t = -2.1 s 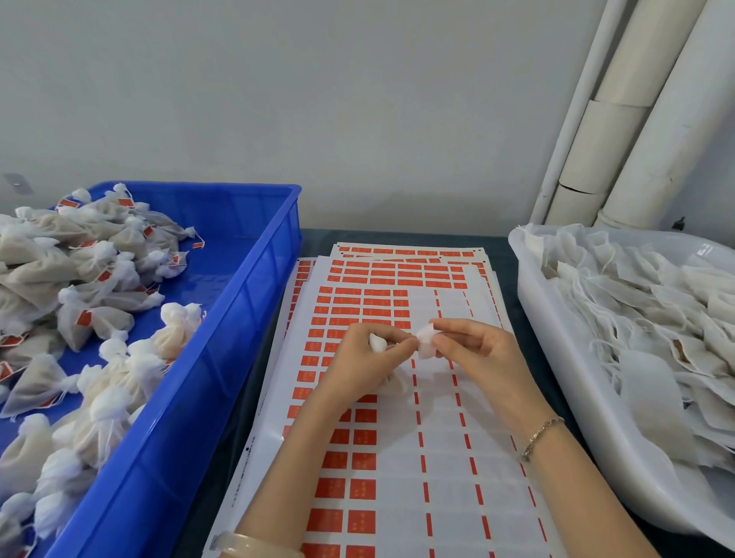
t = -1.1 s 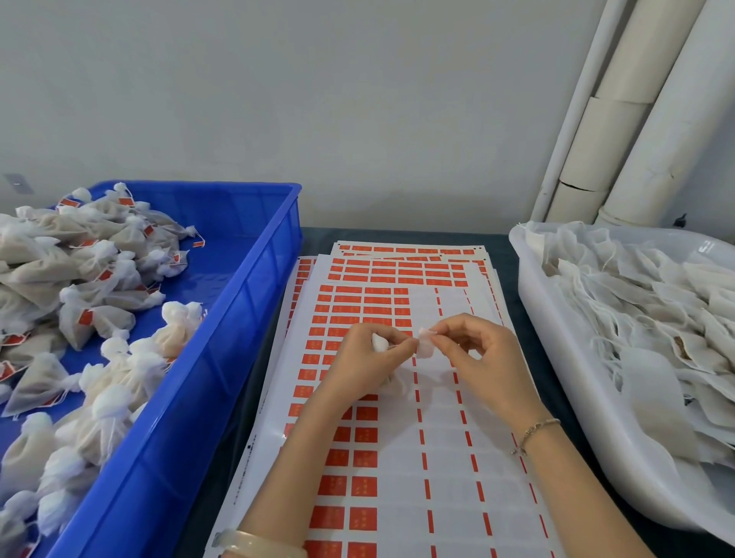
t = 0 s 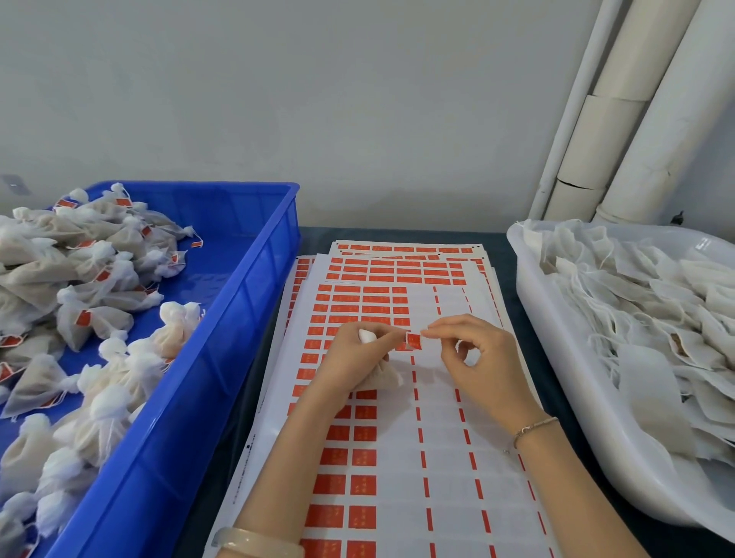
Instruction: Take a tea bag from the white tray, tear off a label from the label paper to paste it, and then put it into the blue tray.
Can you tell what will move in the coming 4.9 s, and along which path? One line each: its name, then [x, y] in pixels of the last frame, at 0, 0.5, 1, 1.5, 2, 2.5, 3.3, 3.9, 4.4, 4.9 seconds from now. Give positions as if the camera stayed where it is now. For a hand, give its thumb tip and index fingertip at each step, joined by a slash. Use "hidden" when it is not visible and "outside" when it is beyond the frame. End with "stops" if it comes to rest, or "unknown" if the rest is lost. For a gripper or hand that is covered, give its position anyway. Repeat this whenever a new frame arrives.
white tea bag: [378, 365] [384, 371] [391, 380] [378, 379] [77, 395] hidden hidden hidden hidden hidden
small red label: [413, 341] [422, 347] [438, 344] hidden hidden hidden hidden hidden hidden hidden
white tea bag: hidden hidden hidden hidden hidden hidden hidden [672, 358] [403, 408] [404, 409]
left hand: [407, 325]/[403, 332] [423, 342]/[419, 347] [414, 356]/[410, 333] [395, 363]/[394, 355] [56, 369]/[61, 353] [90, 365]/[41, 286] [635, 360]/[622, 339] [675, 319]/[660, 319] [405, 367]/[398, 374] [391, 372]/[396, 364]
right hand: [433, 341]/[422, 328] [421, 340]/[421, 335] [434, 333]/[434, 332] [385, 384]/[377, 351] [84, 354]/[85, 341] [103, 382]/[89, 336] [666, 391]/[680, 374] [669, 344]/[678, 314] [416, 385]/[420, 385] [399, 374]/[402, 365]

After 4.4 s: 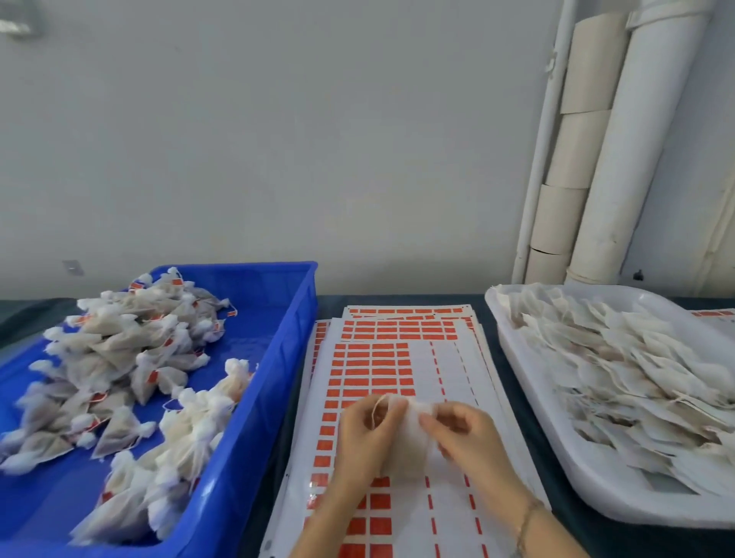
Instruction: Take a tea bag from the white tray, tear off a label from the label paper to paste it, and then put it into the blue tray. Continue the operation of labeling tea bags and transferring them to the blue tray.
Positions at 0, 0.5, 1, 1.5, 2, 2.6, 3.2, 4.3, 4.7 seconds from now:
white tea bag: [408, 435] [409, 438] [403, 445] [393, 444] [392, 446] [390, 453] [400, 453] [384, 440] [395, 439]
left hand: [408, 402]/[403, 408] [398, 408]/[401, 402] [401, 414]/[398, 415] [390, 412]/[382, 411] [394, 413]/[389, 410] [396, 416]/[397, 417] [403, 419]/[410, 423] [382, 420]/[396, 435] [403, 430]/[397, 416]
right hand: [417, 416]/[420, 416] [404, 411]/[406, 404] [411, 398]/[402, 399] [403, 416]/[402, 402] [404, 422]/[401, 408] [409, 417]/[407, 408] [443, 393]/[442, 391] [415, 396]/[405, 389] [429, 398]/[430, 397]

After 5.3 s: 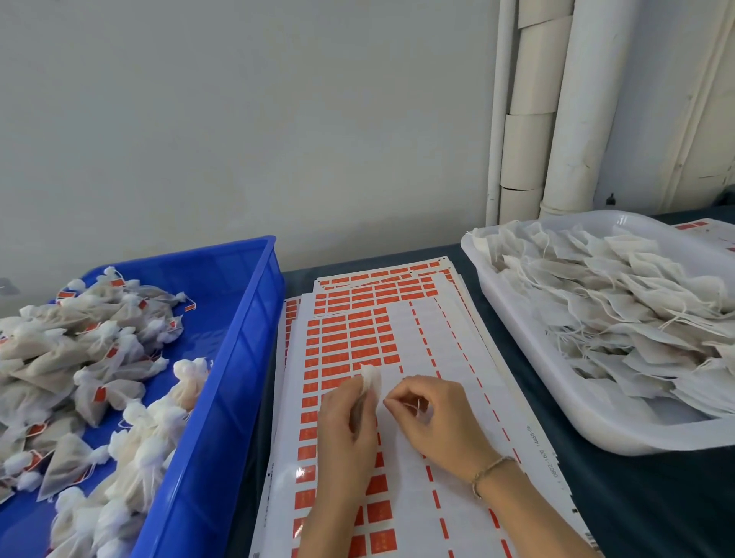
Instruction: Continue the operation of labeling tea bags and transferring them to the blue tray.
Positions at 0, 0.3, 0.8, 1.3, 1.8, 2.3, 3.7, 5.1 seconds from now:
white tea bag: [369, 397] [381, 396] [367, 402] [373, 407] [378, 407] [381, 407] [384, 407] [378, 424]
left hand: [375, 394]/[378, 383] [386, 403]/[388, 379] [353, 386]/[363, 386] [361, 390]/[361, 382] [369, 385]/[371, 387] [376, 386]/[382, 385] [375, 392]/[387, 384] [388, 387]/[391, 382]
right hand: [380, 402]/[380, 400] [376, 409]/[374, 405] [389, 379]/[389, 374] [375, 395]/[379, 379] [382, 388]/[386, 377] [387, 384]/[391, 368] [389, 395]/[386, 378] [375, 406]/[376, 397]

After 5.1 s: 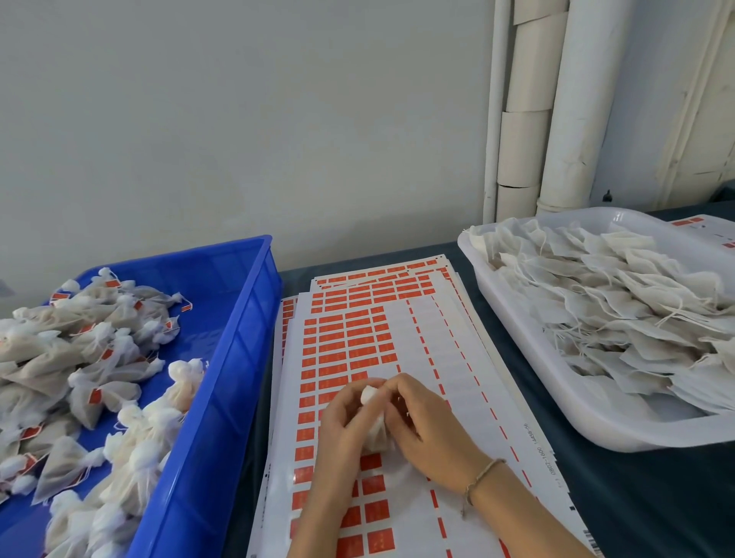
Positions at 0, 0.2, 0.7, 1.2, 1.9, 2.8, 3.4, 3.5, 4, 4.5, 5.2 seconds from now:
white tea bag: [376, 423] [376, 423] [377, 424] [376, 425] [366, 417] [360, 420] [375, 373] hidden hidden hidden hidden
sheet of red labels: [396, 425] [396, 425] [396, 425] [396, 425] [396, 425] [394, 421] [390, 415] [389, 414] [388, 405] [390, 414] [389, 414]
left hand: [385, 386]/[388, 381] [386, 392]/[383, 381] [399, 401]/[391, 393] [412, 408]/[397, 392] [397, 397]/[385, 384] [360, 381]/[368, 370] [387, 357]/[385, 344] [392, 361]/[386, 346] [397, 374]/[385, 345] [398, 374]/[387, 354] [396, 368]/[391, 355]
right hand: [372, 405]/[374, 396] [376, 400]/[376, 397] [395, 383]/[398, 380] [409, 374]/[414, 372] [409, 375]/[415, 370] [385, 367]/[390, 315] [388, 387]/[396, 337] [388, 387]/[396, 338] [400, 376]/[398, 339] [396, 378]/[394, 341] [401, 375]/[393, 357]

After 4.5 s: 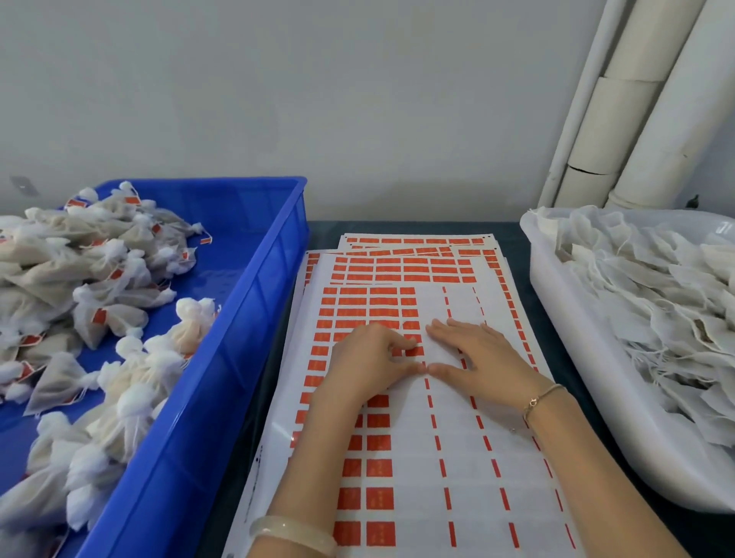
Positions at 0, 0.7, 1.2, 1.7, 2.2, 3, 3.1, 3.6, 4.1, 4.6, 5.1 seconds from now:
white tea bag: hidden hidden hidden hidden [374, 325] [392, 349] [392, 348] [397, 334] [400, 341] [394, 333] [391, 332]
small red label: hidden [413, 348] [414, 345] [413, 340] [409, 317] [457, 304] [467, 298] [492, 286] [448, 322] [438, 330] [434, 333]
left hand: [426, 358]/[415, 332] [425, 350]/[420, 335] [428, 347]/[426, 335] [416, 335]/[411, 331] [408, 303]/[404, 306] [391, 286]/[417, 283] [400, 291]/[423, 286] [432, 327]/[432, 326] [444, 337]/[443, 332] [434, 325]/[431, 324] [428, 320]/[425, 319]
right hand: [423, 362]/[425, 320] [428, 360]/[422, 338] [428, 360]/[423, 339] [427, 358]/[421, 339] [421, 335]/[424, 310] [437, 312]/[408, 332] [457, 296]/[410, 341] [492, 286]/[432, 334] [444, 314]/[443, 311] [434, 320]/[432, 317] [431, 323]/[429, 321]

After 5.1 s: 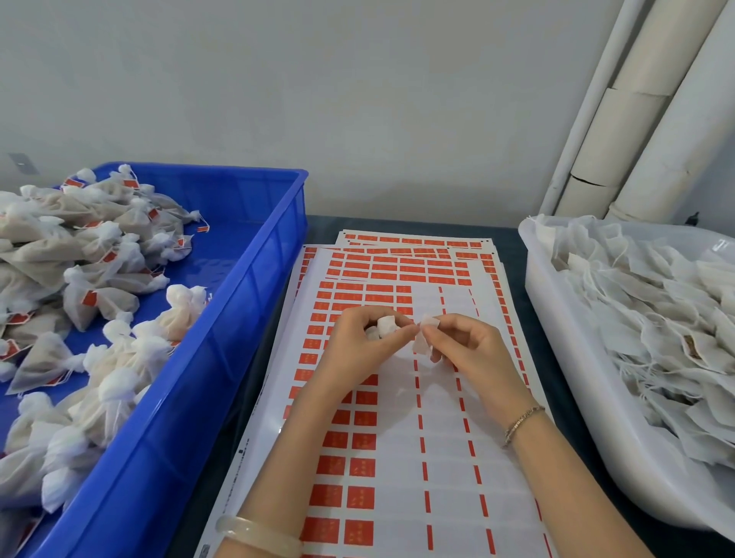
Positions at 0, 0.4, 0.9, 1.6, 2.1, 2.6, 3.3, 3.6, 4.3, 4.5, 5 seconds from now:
white tea bag: [381, 331] [382, 330] [376, 325] [379, 327] [381, 331] [377, 328] [383, 333] [374, 356] stops
small red label: [425, 335] [421, 329] [414, 319] [418, 321] [428, 324] [420, 315] [426, 323] [422, 328] [418, 325] [416, 326] [413, 327]
left hand: [419, 322]/[416, 321] [418, 320]/[419, 324] [408, 310]/[407, 312] [412, 313]/[411, 315] [422, 321]/[420, 324] [413, 314]/[411, 324] [421, 322]/[419, 331] [418, 321]/[415, 343] [413, 315]/[408, 337] [413, 315]/[411, 336] [410, 311]/[404, 335]
right hand: [423, 325]/[421, 323] [423, 321]/[421, 313] [416, 336]/[418, 331] [431, 315]/[430, 302] [428, 321]/[431, 311] [424, 328]/[426, 326] [428, 321]/[435, 299] [428, 323]/[429, 315] [425, 333]/[425, 314] [420, 336]/[420, 316] [422, 336]/[419, 317]

